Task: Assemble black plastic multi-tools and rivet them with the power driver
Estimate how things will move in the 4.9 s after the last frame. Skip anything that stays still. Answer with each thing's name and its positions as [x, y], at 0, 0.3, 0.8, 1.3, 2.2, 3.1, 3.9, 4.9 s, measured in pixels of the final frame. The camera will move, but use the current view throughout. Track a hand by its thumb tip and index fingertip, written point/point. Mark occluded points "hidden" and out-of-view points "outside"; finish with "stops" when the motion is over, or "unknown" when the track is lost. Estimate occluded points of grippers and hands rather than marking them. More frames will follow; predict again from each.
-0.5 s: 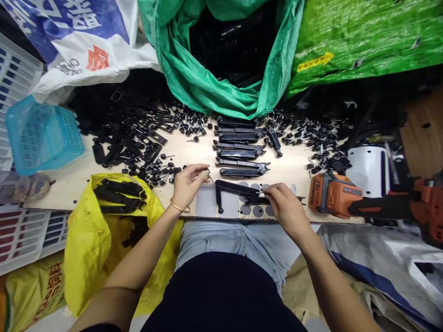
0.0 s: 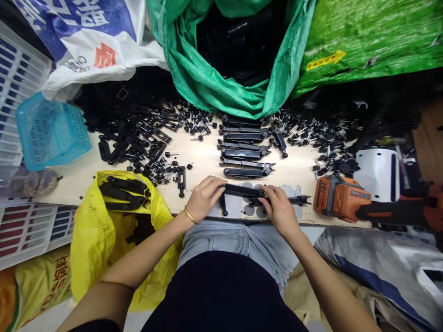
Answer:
black plastic folding arm tool: [255, 194] [255, 195] [256, 195] [256, 198] [256, 192] [265, 202] [275, 206] [252, 258]
left hand: [223, 186]/[227, 182] [223, 188]/[226, 184] [221, 187]/[224, 183] [228, 206]/[213, 180] [224, 200]/[216, 180] [249, 201]/[249, 195] [254, 260]/[271, 202] [250, 270]/[244, 251]
right hand: [262, 198]/[260, 186] [264, 207]/[263, 192] [269, 204]/[256, 191] [246, 203]/[235, 186] [236, 191]/[221, 178] unknown

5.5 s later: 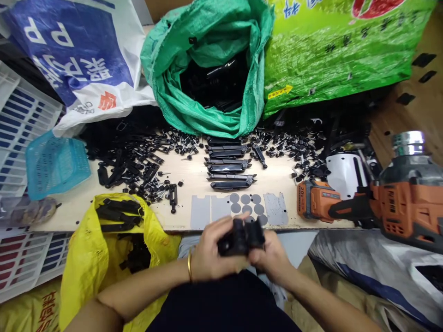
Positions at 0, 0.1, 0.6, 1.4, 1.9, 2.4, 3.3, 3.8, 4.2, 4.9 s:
black plastic folding arm tool: [242, 238] [249, 225] [253, 241] [250, 220] [252, 215] [260, 235] [250, 216] [251, 218] [257, 251] [247, 250]
left hand: [253, 261]/[250, 220] [255, 252]/[254, 212] [254, 253]/[257, 219] [254, 233]/[255, 206] [258, 229]/[254, 203] [265, 249]/[260, 212] [264, 239]/[251, 207] [259, 240]/[250, 218] [246, 256]/[249, 230] [232, 254]/[249, 217]
right hand: [248, 252]/[247, 252] [251, 245]/[248, 239] [253, 239]/[251, 229] [276, 206]/[250, 192] [261, 221]/[251, 207] [263, 245]/[251, 228] [257, 231]/[259, 227] [262, 230]/[260, 231] [278, 255]/[276, 238] [267, 252]/[282, 240]

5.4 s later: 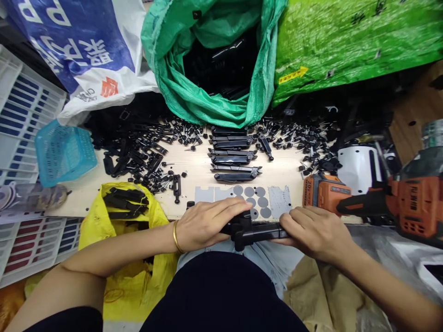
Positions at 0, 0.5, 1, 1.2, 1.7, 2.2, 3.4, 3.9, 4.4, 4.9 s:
black plastic folding arm tool: [244, 231] [246, 243] [240, 247] [239, 239] [259, 236] [256, 217] [264, 204] [233, 225] [232, 218] [249, 211]
left hand: [234, 232]/[250, 205] [237, 246]/[255, 214] [231, 253]/[248, 221] [230, 246]/[249, 217] [251, 227]/[245, 243] [247, 207]/[254, 224] [252, 218]/[253, 181] [227, 218]/[243, 207] [240, 256]/[241, 208] [254, 223]/[252, 197]
right hand: [275, 227]/[288, 228] [266, 249]/[276, 241] [257, 254]/[266, 246] [267, 243]/[277, 235] [279, 204]/[269, 205] [273, 180]/[267, 199] [296, 177]/[283, 187] [268, 240]/[271, 235] [249, 259]/[235, 233] unknown

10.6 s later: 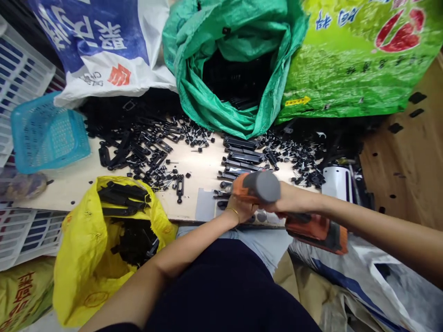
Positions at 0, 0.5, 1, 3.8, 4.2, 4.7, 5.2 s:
orange cordless power driver: [287, 205] [306, 158] [321, 175] [320, 224] [308, 216] [325, 220] [371, 215]
left hand: [257, 195]/[256, 180] [250, 152]/[245, 138] [248, 151]/[244, 137] [247, 191]/[251, 181] [243, 189]/[252, 184] [257, 195]/[257, 192] [257, 189]/[256, 188]
right hand: [271, 204]/[269, 197] [283, 153]/[279, 150] [294, 167]/[292, 164] [298, 223]/[291, 213] [288, 215]/[280, 208] [332, 228]/[327, 212] [355, 203]/[341, 197]

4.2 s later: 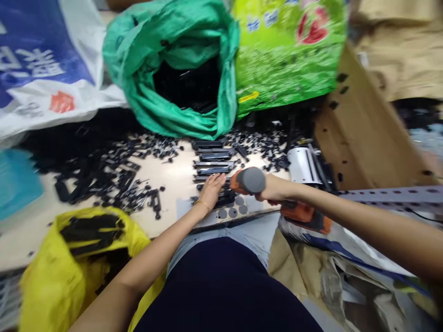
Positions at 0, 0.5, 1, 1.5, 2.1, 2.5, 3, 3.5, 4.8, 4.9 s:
black plastic folding arm tool: [223, 200] [223, 200] [223, 200] [223, 200] [223, 200] [223, 200] [223, 200] [219, 198] [188, 187] [189, 183]
orange cordless power driver: [277, 196] [290, 195] [324, 180] [322, 179] stops
black plastic folding arm tool: [218, 185] [218, 185] [218, 185] [218, 185] [213, 183] [215, 183] [218, 198] [202, 215] [175, 187] [172, 186]
black plastic folding arm tool: [212, 169] [212, 169] [212, 169] [212, 169] [212, 169] [212, 169] [212, 169] [212, 169] [212, 169] [199, 171]
black plastic folding arm tool: [208, 145] [208, 145] [208, 145] [208, 145] [208, 145] [208, 145] [208, 145] [208, 145] [216, 156] [216, 155]
left hand: [217, 187]/[225, 180] [230, 189]/[230, 186] [229, 184]/[229, 183] [231, 187]/[231, 186] [213, 181]/[221, 173] [211, 187]/[211, 178] [222, 212]/[228, 203] [216, 226]/[213, 215] [185, 181]/[179, 178] [183, 178]/[183, 177]
right hand: [256, 199]/[249, 196] [290, 201]/[286, 188] [306, 174]/[297, 171] [303, 177]/[305, 166] [221, 180]/[223, 181] [224, 180]/[230, 178] [229, 185]/[238, 186] [222, 192]/[226, 193] [210, 156]/[213, 151] [208, 157]/[210, 155]

